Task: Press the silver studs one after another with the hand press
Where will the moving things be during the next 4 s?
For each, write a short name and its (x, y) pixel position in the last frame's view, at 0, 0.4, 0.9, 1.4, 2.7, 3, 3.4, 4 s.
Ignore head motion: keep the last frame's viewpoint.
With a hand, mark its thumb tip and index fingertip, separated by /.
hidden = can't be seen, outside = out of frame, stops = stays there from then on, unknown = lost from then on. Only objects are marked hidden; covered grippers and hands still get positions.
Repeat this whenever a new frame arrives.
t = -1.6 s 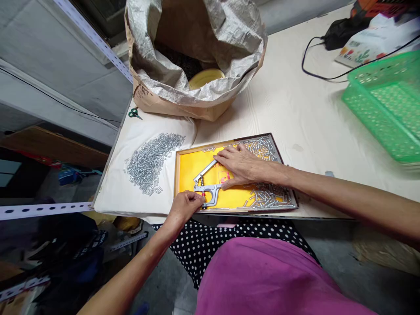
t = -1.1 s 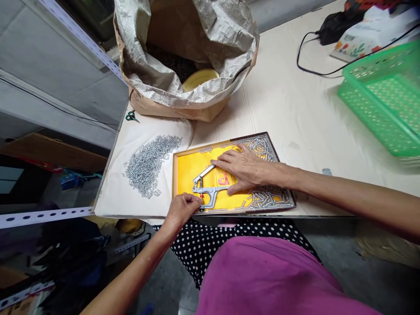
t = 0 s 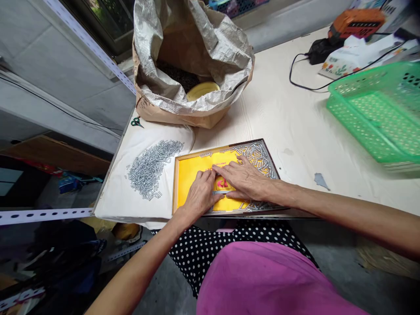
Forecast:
silver hand press pliers: (217, 186) (218, 182) (207, 182) (205, 191) (213, 183) (213, 168) (231, 149) (210, 178)
left hand: (222, 195)/(219, 172) (221, 187)/(219, 184) (222, 199)/(223, 192) (165, 181)/(169, 180) (168, 161)/(171, 163) (168, 159)/(171, 161) (213, 187)/(209, 191) (199, 188)/(195, 189)
right hand: (226, 192)/(214, 171) (224, 180)/(223, 184) (220, 173)/(219, 169) (215, 199)/(220, 196) (226, 190)/(231, 194) (222, 174)/(229, 177) (242, 160)/(250, 163) (222, 182)/(223, 186)

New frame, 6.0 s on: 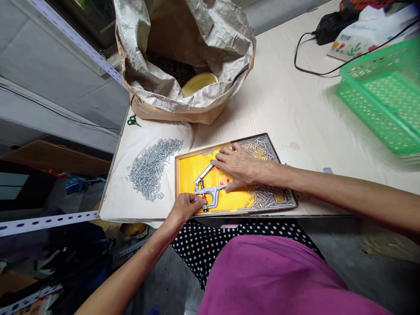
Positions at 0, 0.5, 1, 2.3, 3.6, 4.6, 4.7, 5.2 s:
silver hand press pliers: (212, 186) (211, 185) (220, 181) (238, 145) (207, 185) (213, 183) stops
small silver stud: hidden hidden hidden hidden hidden (176, 162) (189, 177) (204, 197)
left hand: (213, 200)/(202, 209) (213, 193)/(208, 184) (219, 184)/(217, 178) (201, 175)/(206, 174) (166, 164)/(169, 170) (176, 166)/(178, 166) (189, 178)/(189, 178) (208, 193)/(205, 198)
right hand: (222, 189)/(217, 167) (224, 188)/(222, 173) (225, 176)/(226, 178) (277, 132)/(276, 131) (223, 160)/(221, 163) (231, 190)/(224, 194) stops

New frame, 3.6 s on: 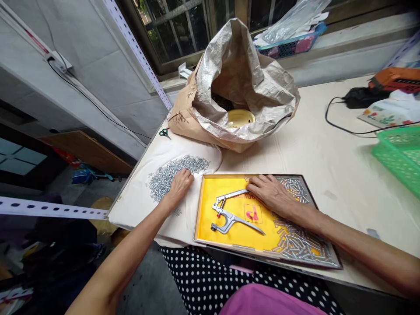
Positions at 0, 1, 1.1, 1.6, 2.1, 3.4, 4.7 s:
silver hand press pliers: (231, 212) (241, 212) (243, 212) (242, 211) (240, 212) (250, 214) (270, 209)
small silver stud: hidden (205, 181) (218, 200) (232, 226) (230, 228) hidden hidden
left hand: (191, 179)/(192, 185) (204, 185)/(206, 184) (219, 200)/(216, 200) (238, 223)/(230, 227) (237, 227)/(228, 230) (248, 221)/(248, 211) (188, 186)/(190, 187)
right hand: (253, 190)/(250, 193) (262, 225)/(252, 228) (263, 224)/(255, 228) (262, 224)/(254, 226) (258, 223)/(254, 226) (258, 214)/(257, 213) (300, 191)/(290, 187)

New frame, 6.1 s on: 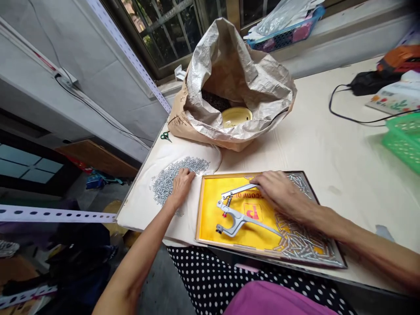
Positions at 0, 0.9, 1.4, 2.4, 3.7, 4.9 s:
silver hand press pliers: (238, 212) (241, 211) (242, 213) (241, 217) (243, 221) (242, 211)
small silver stud: hidden (228, 220) (229, 222) (230, 231) (230, 231) hidden
left hand: (192, 176)/(195, 179) (234, 219)/(225, 218) (234, 224)/(227, 224) (236, 232)/(227, 237) (232, 233)/(226, 240) (239, 217)/(240, 214)
right hand: (257, 186)/(252, 187) (252, 184)/(249, 187) (251, 188)/(250, 189) (249, 191)/(247, 192) (254, 227)/(246, 198) (254, 212)/(248, 214)

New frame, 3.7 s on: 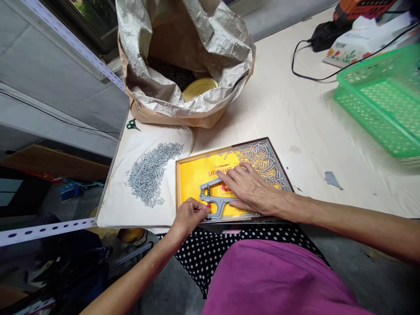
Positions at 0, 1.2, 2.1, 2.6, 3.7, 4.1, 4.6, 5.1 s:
silver hand press pliers: (218, 197) (218, 188) (227, 172) (219, 182) (211, 190) stops
left hand: (210, 210)/(205, 217) (215, 194)/(217, 191) (202, 202)/(204, 204) (159, 175)/(164, 175) (204, 204)/(201, 207) (207, 205)/(202, 211) (204, 206)/(200, 216) (204, 207)/(200, 216)
right hand: (229, 199)/(218, 175) (227, 187)/(224, 189) (248, 178)/(250, 182) (234, 185)/(237, 190) (231, 196)/(224, 200) (226, 193)/(225, 198) (227, 193)/(224, 197) (221, 198)/(216, 174)

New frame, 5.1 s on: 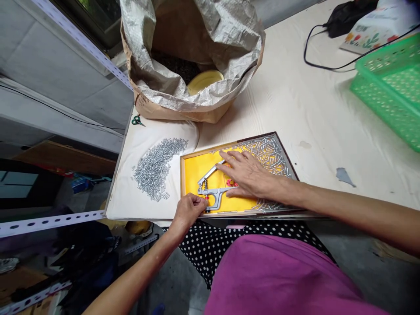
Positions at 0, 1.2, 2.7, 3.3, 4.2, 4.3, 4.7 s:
silver hand press pliers: (215, 186) (224, 184) (209, 187) (216, 181) stops
small silver stud: hidden hidden hidden (190, 186) (209, 192) stops
left hand: (208, 201)/(204, 210) (229, 191)/(227, 179) (166, 163)/(168, 166) (192, 186)/(188, 185) (211, 192)/(207, 193) (211, 192)/(206, 194) (215, 193)/(206, 193)
right hand: (225, 192)/(220, 169) (229, 184)/(228, 180) (229, 166)/(227, 168) (231, 186)/(233, 190) (235, 182)/(234, 187) (236, 182)/(233, 186) unknown

